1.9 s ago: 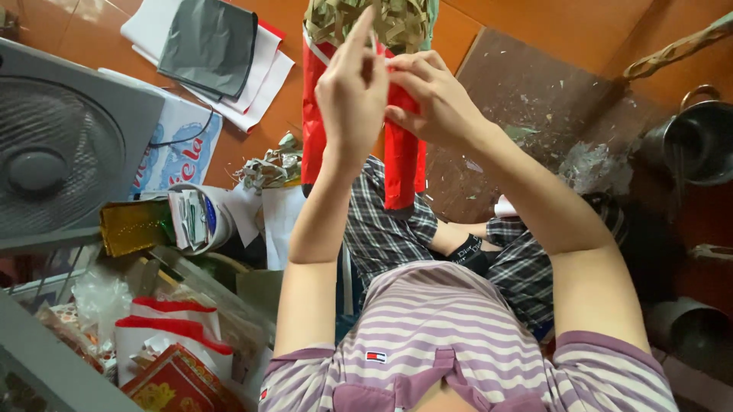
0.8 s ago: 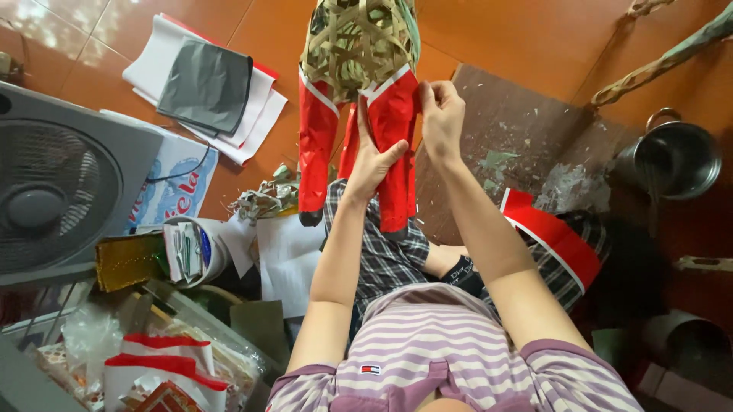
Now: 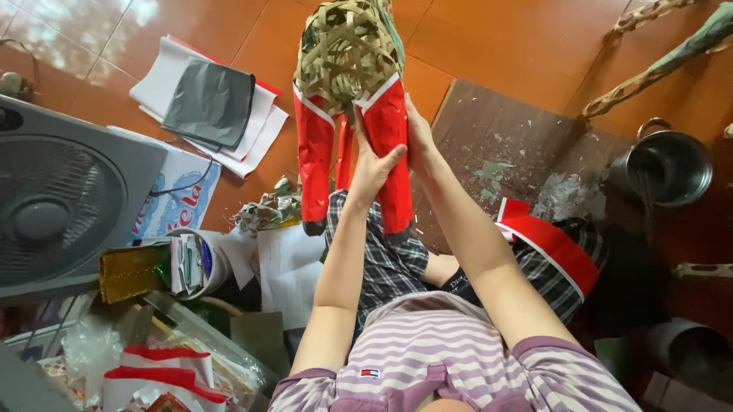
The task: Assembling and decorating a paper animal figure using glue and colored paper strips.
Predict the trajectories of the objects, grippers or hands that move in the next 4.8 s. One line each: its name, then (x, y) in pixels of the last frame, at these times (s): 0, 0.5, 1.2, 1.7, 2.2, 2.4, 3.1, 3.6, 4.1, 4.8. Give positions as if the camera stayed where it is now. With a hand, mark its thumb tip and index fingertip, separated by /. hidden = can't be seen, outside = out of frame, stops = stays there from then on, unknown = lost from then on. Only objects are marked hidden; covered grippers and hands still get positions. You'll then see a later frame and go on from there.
woven bamboo animal figure with red legs: (350, 111) (356, 112) (325, 99) (292, 97) (296, 114) stops
red paper strip with white edge and back: (553, 243) (553, 243) (553, 243) (553, 243) (553, 243) (555, 249) (542, 236) (541, 201) (507, 206) (466, 204)
second red paper strip with white back: hidden hidden hidden hidden hidden hidden (551, 243) (548, 208) (511, 211) (474, 212)
left hand: (408, 147)/(355, 106) (420, 186)/(362, 143) (320, 188)/(292, 152) (283, 175)/(260, 148) (341, 221)/(344, 226) (416, 238)/(417, 237) (545, 212)/(564, 197) (576, 175)/(598, 166) (520, 188)/(548, 165) (458, 203)/(460, 192)
right hand: (411, 94)/(385, 97) (420, 59)/(436, 44) (388, 193)/(387, 145) (358, 181)/(364, 142) (542, 217)/(552, 199) (555, 245)/(574, 232) (548, 248)/(558, 213) (565, 211)/(577, 161) (523, 183)/(516, 181) (491, 172)/(492, 185)

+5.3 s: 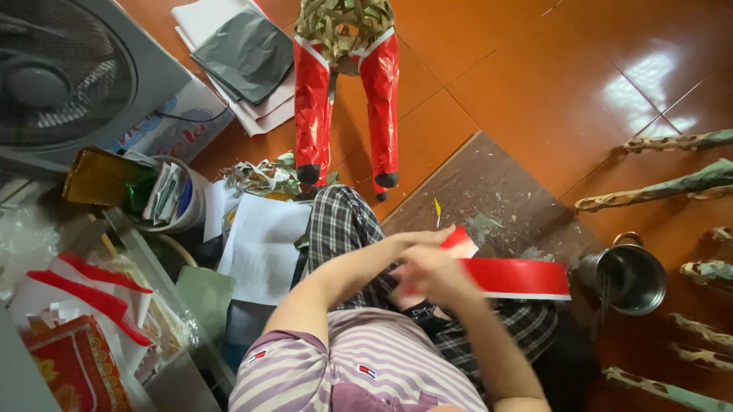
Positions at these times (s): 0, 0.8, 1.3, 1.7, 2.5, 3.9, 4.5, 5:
red paper strip with white edge and back: (510, 278) (459, 257) (474, 253) (459, 226) (454, 229) (452, 239) (451, 238) (465, 218)
second red paper strip with white back: (504, 278) (460, 252) (475, 253) (461, 221) (470, 206) (457, 214) stops
wooden glue brush: (604, 298) (604, 298) (604, 298) (610, 291) (608, 292) (497, 198) (487, 224) (485, 248)
left hand: (458, 230)/(461, 249) (429, 272)/(449, 274) (438, 274)/(441, 276) (435, 258)/(442, 252) (423, 249)/(422, 239) (425, 272)/(435, 271) (424, 277)/(433, 275) (456, 214)/(466, 220)
right hand: (402, 276)/(404, 265) (497, 236)/(469, 223) (517, 231)/(518, 215) (581, 288)/(605, 291) (593, 323)/(593, 312) (489, 243)/(499, 225) (475, 267)/(487, 251) (475, 301)/(484, 282)

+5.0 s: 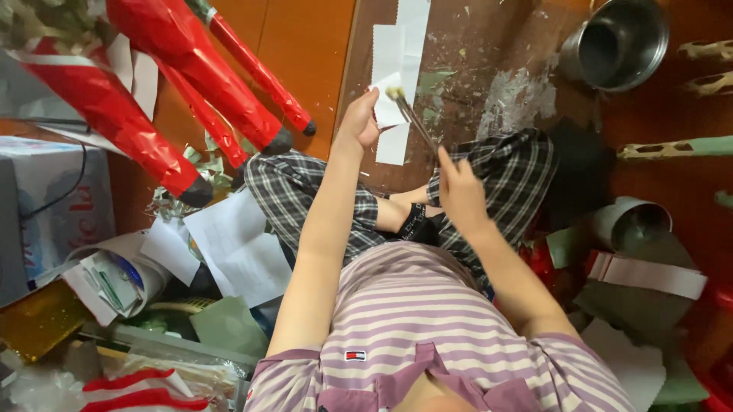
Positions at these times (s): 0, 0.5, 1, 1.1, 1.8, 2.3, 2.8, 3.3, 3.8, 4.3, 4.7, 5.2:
woven bamboo animal figure with red legs: (143, 63) (143, 63) (143, 63) (143, 63) (143, 63) (116, 63) (182, 83) (198, 57) (187, 27) (180, 25) (188, 22) (190, 21)
red paper strip with white edge and back: (388, 82) (396, 75) (408, 84) (409, 81) (395, 65) (404, 69) (273, 78) (264, 31) (157, 54) (152, 24) outside outside
wooden glue brush: (416, 120) (435, 132) (595, 76) (593, 75) (578, 71) stops
left hand: (376, 89)/(390, 86) (376, 68)/(397, 59) (397, 97)/(399, 74) (400, 95)/(398, 73) (340, 109)/(349, 97) (213, 124)/(223, 107) (236, 184)/(278, 156) (166, 87)/(189, 52) (168, 29)/(171, 18) outside (211, 0)/outside outside
right hand: (442, 173)/(440, 148) (473, 182)/(469, 159) (577, 98)/(617, 66) (522, 92)/(551, 51) (411, 87)/(413, 68) (428, 78)/(425, 62) (281, 69)/(271, 54) (303, 13)/outside outside outside outside outside

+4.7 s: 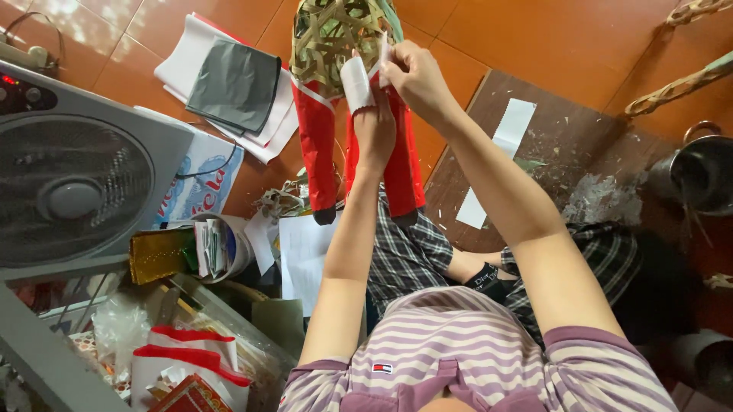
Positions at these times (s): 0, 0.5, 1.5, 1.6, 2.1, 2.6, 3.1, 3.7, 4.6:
woven bamboo animal figure with red legs: (349, 97) (353, 98) (353, 99) (355, 99) (358, 101) (352, 102) (353, 101) (348, 101) (313, 120)
red paper strip with white edge and back: (359, 82) (357, 82) (404, 60) (404, 60) (393, 79) (380, 84) (383, 80) (382, 75) (338, 90)
second red paper strip with white back: (499, 154) (499, 154) (499, 154) (499, 154) (499, 154) (499, 154) (499, 154) (499, 154) (467, 187)
wooden glue brush: (692, 215) (692, 215) (692, 215) (692, 215) (692, 215) (692, 215) (692, 215) (692, 215) (656, 211)
left hand: (380, 91)/(383, 88) (375, 81)/(379, 78) (392, 96)/(382, 41) (409, 101)/(373, 49) (419, 145)/(374, 107) (414, 148)/(372, 109) (418, 148)/(374, 110) (387, 171)/(384, 151) (443, 237)/(448, 230)
right hand: (388, 63)/(387, 69) (379, 70)/(372, 54) (417, 58)/(415, 62) (424, 57)/(417, 53) (422, 61)/(411, 62) (402, 66)/(397, 70) (408, 39)/(401, 48) (443, 167)/(455, 166) (609, 224)/(628, 215)

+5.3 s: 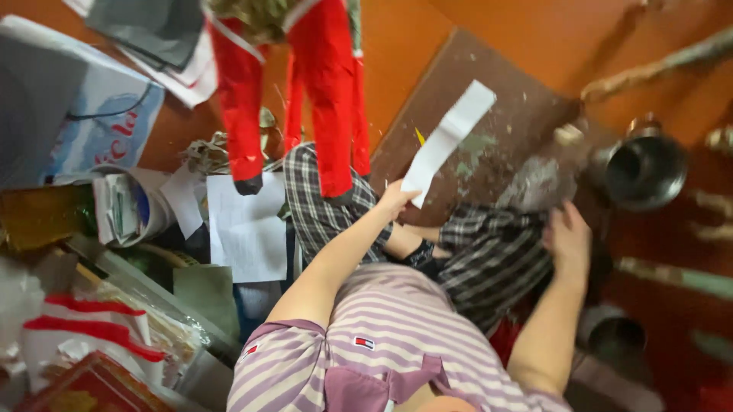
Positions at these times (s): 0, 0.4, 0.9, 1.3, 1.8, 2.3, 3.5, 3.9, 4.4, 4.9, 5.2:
woven bamboo animal figure with red legs: (286, 63) (286, 63) (286, 63) (286, 63) (286, 63) (286, 63) (270, 44) (285, 22) (285, 22) (299, 14) (303, 15)
second red paper strip with white back: (447, 142) (463, 143) (476, 139) (493, 127) (508, 135) (501, 147) (218, 164) (250, 34) (274, 7) (287, 3) outside
wooden glue brush: (567, 169) (501, 125) (473, 192) (522, 192) (550, 192) (652, 186) (603, 179) stops
left hand: (421, 192)/(421, 183) (426, 189)/(431, 191) (438, 190)/(446, 190) (466, 158)/(475, 161) (480, 150)/(492, 149) (489, 159)/(498, 145) (241, 142)/(249, 124) (199, 29)/(197, 22) outside (280, 23)/outside (289, 24)/(286, 4)
right hand: (552, 210)/(558, 199) (496, 167)/(500, 137) (464, 235)/(471, 209) (499, 250)/(505, 225) (533, 248)/(540, 230) (615, 190)/(625, 184) (274, 133)/(264, 133) outside outside outside outside

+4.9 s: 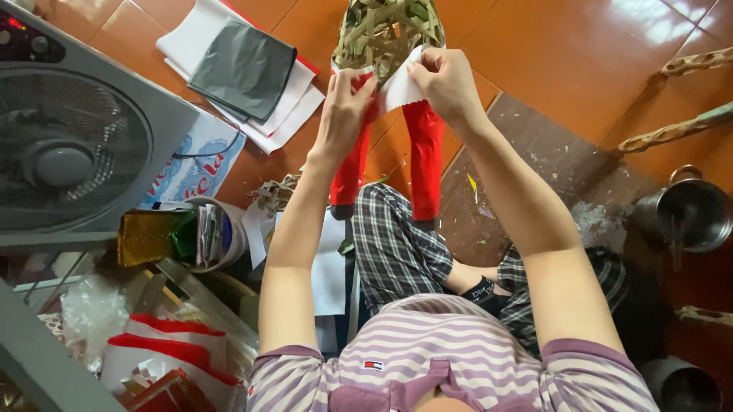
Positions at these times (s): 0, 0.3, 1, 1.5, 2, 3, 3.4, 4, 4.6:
woven bamboo animal figure with red legs: (387, 92) (389, 92) (404, 87) (406, 90) (410, 94) (409, 88) (413, 90) (410, 104) (389, 133)
second red paper strip with white back: (395, 88) (393, 78) (361, 55) (370, 62) (375, 69) (374, 65) (376, 71) (376, 73) hidden
left hand: (370, 98)/(374, 79) (376, 98)/(377, 84) (344, 54)/(345, 61) (346, 59)/(348, 65) (350, 58)/(345, 55) (358, 38)/(363, 49) (351, 62)/(355, 54) (364, 185)/(348, 150) (361, 194)/(344, 148)
right hand: (411, 65)/(410, 78) (397, 55)/(396, 71) (388, 53)/(396, 51) (385, 67)/(398, 50) (388, 70)/(398, 54) (390, 69)/(394, 55) (394, 71)/(396, 56) (442, 185)/(466, 148) (417, 203)/(440, 149)

